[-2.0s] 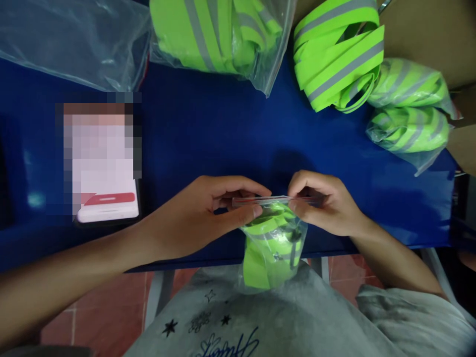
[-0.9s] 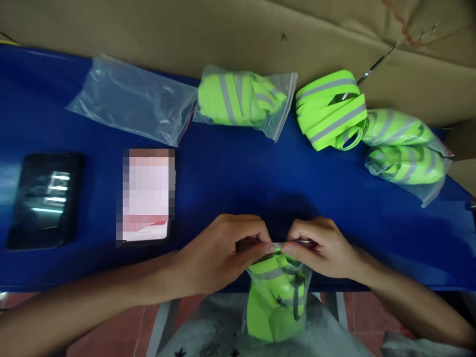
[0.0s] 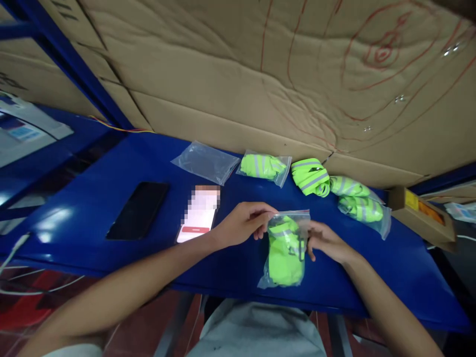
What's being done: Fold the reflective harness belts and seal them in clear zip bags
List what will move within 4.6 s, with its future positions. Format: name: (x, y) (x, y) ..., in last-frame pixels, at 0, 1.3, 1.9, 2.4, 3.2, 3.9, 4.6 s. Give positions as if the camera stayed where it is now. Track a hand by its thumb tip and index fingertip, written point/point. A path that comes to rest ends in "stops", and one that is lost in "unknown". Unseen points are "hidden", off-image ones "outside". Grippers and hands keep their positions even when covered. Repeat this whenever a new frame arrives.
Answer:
clear zip bag packed with a neon harness: (286, 250) (279, 161) (260, 156) (241, 156) stops
clear zip bag: (206, 163) (207, 160) (198, 159) (212, 140) (296, 241) (260, 233) (251, 231)
neon reflective harness belt: (310, 177) (310, 177) (310, 177) (310, 177) (310, 177) (310, 176) (339, 222)
left hand: (277, 216)/(279, 219) (223, 179)/(213, 175) (218, 176)/(215, 175) (218, 164)/(219, 167) (302, 277)/(323, 218) (279, 235)/(286, 207) (352, 244)/(327, 196)
right hand: (306, 240)/(291, 228) (290, 177)/(293, 180) (265, 165)/(264, 166) (251, 183)/(246, 184) (312, 239)/(318, 255) (307, 197)/(310, 173) (347, 208)/(329, 205)

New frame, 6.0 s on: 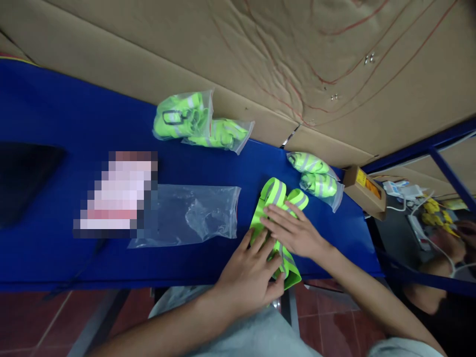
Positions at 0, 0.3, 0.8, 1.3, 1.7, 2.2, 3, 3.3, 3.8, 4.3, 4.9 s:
neon reflective harness belt: (277, 226) (276, 216) (268, 237) (270, 221) (269, 214) (275, 219) (278, 229) (275, 220) (267, 222) (266, 219) (283, 209)
left hand: (283, 271)/(279, 257) (294, 286)/(281, 266) (287, 267)/(288, 249) (287, 297)/(293, 274) (288, 283)/(291, 257) (280, 271)/(287, 244) (291, 201)/(282, 206) (284, 187)/(284, 198) (290, 215)/(284, 201) (278, 209)/(277, 189) (292, 226)/(296, 219)
right hand: (273, 233)/(259, 222) (287, 171)/(284, 155) (267, 236)/(252, 219) (265, 154)/(266, 139) (275, 163)/(276, 148) (275, 194)/(283, 174) (312, 214)/(290, 181) (296, 208)/(287, 189) (284, 206)/(281, 204) (273, 218)/(273, 187) (294, 205)/(296, 185)

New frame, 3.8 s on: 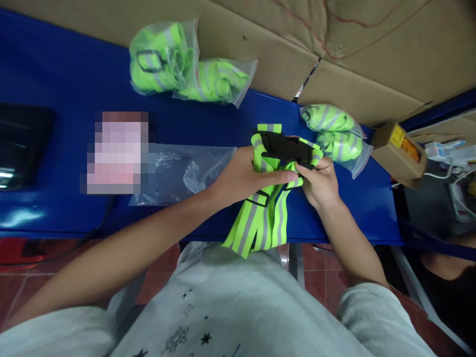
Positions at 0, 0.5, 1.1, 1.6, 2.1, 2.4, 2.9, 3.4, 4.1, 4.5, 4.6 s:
neon reflective harness belt: (272, 185) (270, 182) (289, 170) (284, 175) (278, 189) (272, 195) (272, 194) (277, 193) (271, 197) stops
left hand: (298, 176)/(293, 161) (285, 170)/(284, 146) (299, 186)/(305, 181) (304, 188)/(306, 184) (271, 132)/(306, 170) (285, 167)/(288, 167) (290, 178)/(286, 150) (293, 172)/(297, 177) (290, 173)/(275, 124) (289, 181)/(280, 137) (292, 179)/(285, 141)
right hand: (292, 167)/(289, 166) (277, 179)/(279, 143) (304, 161)/(308, 137) (295, 160)/(306, 129) (311, 165)/(296, 159) (303, 188)/(292, 143) (284, 161)/(278, 144) (289, 164)/(294, 147) (295, 157)/(280, 141) (284, 177)/(278, 161) (286, 175)/(284, 161)

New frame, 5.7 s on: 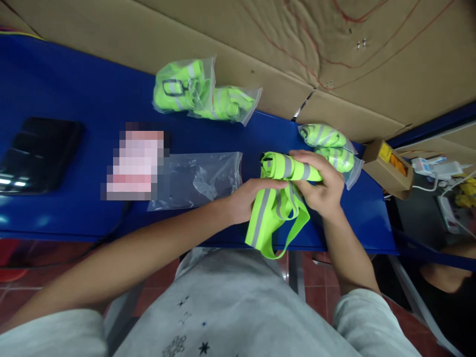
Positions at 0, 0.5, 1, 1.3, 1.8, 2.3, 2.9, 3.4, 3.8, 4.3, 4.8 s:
clear zip bag: (197, 179) (197, 179) (197, 179) (197, 179) (197, 179) (197, 179) (208, 172) (227, 171) (234, 170) (233, 173) (227, 186)
neon reflective harness belt: (283, 193) (279, 184) (287, 180) (289, 177) (278, 174) (288, 168) (282, 169) (280, 168) (281, 166) (273, 171) (267, 178)
left hand: (290, 184)/(290, 187) (290, 190)/(289, 172) (292, 191)/(294, 172) (288, 180)/(301, 171) (288, 174)/(293, 167) (296, 197)/(284, 149) (236, 196)/(241, 141) (259, 198)/(261, 149) (269, 193)/(268, 142) (275, 189)/(277, 142) (270, 194)/(271, 139)
right hand: (291, 179)/(291, 158) (330, 182)/(312, 138) (291, 188)/(298, 160) (294, 183)/(300, 158) (292, 192)/(285, 163) (291, 184)/(294, 147) (282, 166)/(287, 156) (273, 177)/(285, 157) (273, 171)/(288, 153) (266, 180)/(278, 163) (271, 180)/(276, 170)

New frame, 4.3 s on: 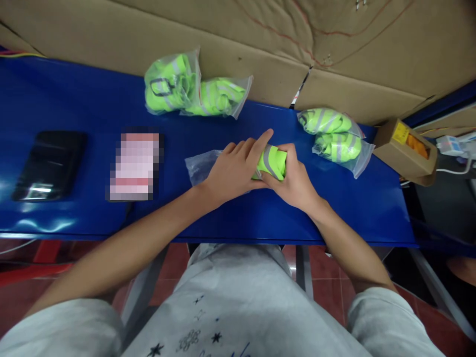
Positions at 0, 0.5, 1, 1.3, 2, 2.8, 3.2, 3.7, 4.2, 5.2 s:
clear zip bag: (223, 169) (217, 183) (209, 182) (213, 189) (222, 199) (213, 198) (207, 181) (220, 181) (224, 188) (238, 171)
neon reflective harness belt: (268, 164) (260, 171) (253, 175) (249, 191) (248, 200) (232, 198) (222, 187) (232, 181) (232, 191) (244, 175)
left hand: (272, 182)/(271, 132) (267, 188)/(263, 129) (264, 184)/(249, 164) (270, 189)/(248, 182) (276, 195)/(275, 163) (275, 180)/(268, 160) (275, 165)/(260, 151) (256, 160)/(255, 165) (265, 164)/(266, 167) (249, 129)/(248, 139)
right hand: (260, 173)/(272, 154) (263, 173)/(271, 163) (265, 179)/(263, 165) (260, 180)/(262, 179) (255, 181)/(252, 181) (256, 184)/(251, 187) (254, 213)/(245, 199) (261, 176)/(255, 161) (263, 175)/(256, 175) (278, 158)/(277, 165)

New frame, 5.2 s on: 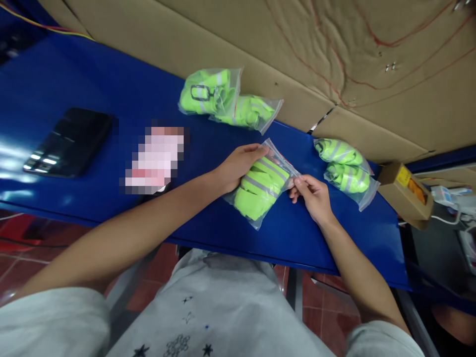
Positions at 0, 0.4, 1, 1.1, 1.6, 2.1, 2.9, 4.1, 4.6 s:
clear zip bag: (260, 185) (260, 185) (262, 191) (263, 191) (264, 198) (262, 196) (263, 199) (263, 204) (263, 205)
neon reflective harness belt: (260, 188) (259, 188) (262, 194) (262, 195) (263, 201) (261, 200) (262, 203) (262, 208) (263, 208)
left hand: (276, 148)/(271, 156) (271, 144)/(267, 151) (278, 150)/(275, 156) (281, 153)/(277, 158) (286, 162)/(281, 167) (283, 157)/(279, 163) (286, 162)/(281, 169) (288, 173)/(285, 174) (283, 168)/(282, 173)
right hand: (295, 179)/(290, 185) (296, 177)/(299, 180) (296, 178)/(296, 184) (296, 179)/(297, 185) (295, 181)/(296, 187) (295, 183)/(297, 189) (296, 185)/(299, 191) (292, 185)/(294, 190) (293, 181)/(293, 188)

